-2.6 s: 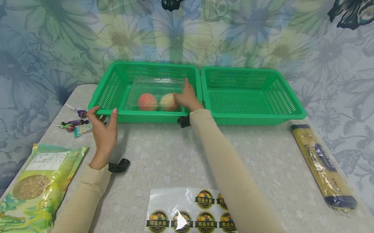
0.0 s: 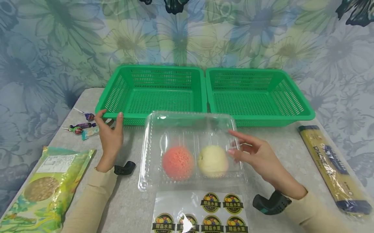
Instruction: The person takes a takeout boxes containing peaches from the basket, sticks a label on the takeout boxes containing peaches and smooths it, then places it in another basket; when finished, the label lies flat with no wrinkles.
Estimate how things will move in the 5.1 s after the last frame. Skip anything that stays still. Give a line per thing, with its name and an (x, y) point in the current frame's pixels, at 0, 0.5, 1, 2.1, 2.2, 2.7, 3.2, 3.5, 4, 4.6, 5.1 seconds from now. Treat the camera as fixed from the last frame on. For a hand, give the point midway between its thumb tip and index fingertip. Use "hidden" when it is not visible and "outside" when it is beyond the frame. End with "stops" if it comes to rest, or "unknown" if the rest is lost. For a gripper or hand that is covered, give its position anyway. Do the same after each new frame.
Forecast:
clear plastic takeout box with two peaches: (193, 150) (205, 151) stops
round black and gold fruit label sticker: (211, 203) (211, 203) (211, 203) (211, 203) (211, 203) (211, 203) (209, 202) (209, 203) (210, 203) (211, 202) (216, 197)
left hand: (109, 111) (109, 111) (109, 111) (189, 212) (194, 215) (194, 211) stops
right hand: (225, 140) (229, 144) (232, 141) (232, 195) (225, 198) (207, 195) (206, 198) (207, 200) (206, 198) (207, 197) (213, 194)

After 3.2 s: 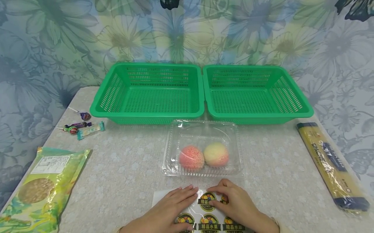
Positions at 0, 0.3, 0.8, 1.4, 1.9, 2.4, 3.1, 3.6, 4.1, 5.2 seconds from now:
round black and gold fruit label sticker: (207, 201) (207, 203) (208, 203) (208, 202) (214, 197) (222, 157) (204, 136) (203, 140) (202, 135) (203, 134)
left hand: (191, 210) (191, 210) (191, 210) (192, 209) (193, 212) (178, 178) (173, 138) (173, 138) unknown
right hand: (203, 197) (205, 200) (204, 198) (204, 197) (210, 194) (218, 154) (198, 134) (198, 137) (196, 135) (198, 131)

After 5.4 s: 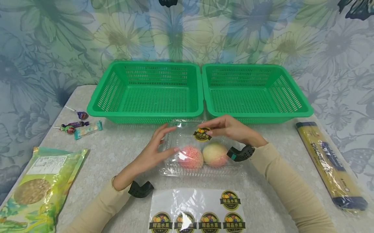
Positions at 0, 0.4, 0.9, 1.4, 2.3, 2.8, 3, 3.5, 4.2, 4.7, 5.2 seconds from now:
right hand: (198, 130) (200, 129) (197, 130) (198, 131) (199, 132) (203, 130) (199, 136) (197, 138) (198, 140) (196, 135) (199, 145)

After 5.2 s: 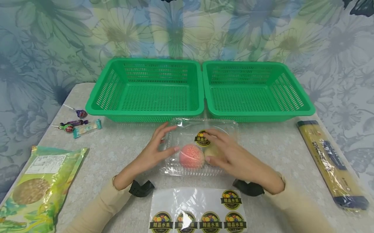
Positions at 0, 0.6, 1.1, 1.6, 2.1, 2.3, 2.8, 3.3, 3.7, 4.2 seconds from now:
clear plastic takeout box with two peaches: (202, 147) (202, 147) (202, 147) (202, 147) (202, 147) (203, 147) (204, 148) (236, 152) (267, 95) (257, 72)
round black and gold fruit label sticker: (203, 138) (202, 137) (202, 137) (202, 137) (202, 137) (202, 137) (204, 140) (234, 140) (268, 82) (257, 62)
left hand: (172, 137) (172, 137) (172, 137) (171, 137) (171, 137) (171, 137) (172, 138) (176, 135) (202, 123) (212, 105)
right hand: (200, 144) (189, 147) (182, 147) (199, 148) (216, 144) (230, 141) (230, 148) (271, 143) (300, 97) (280, 69)

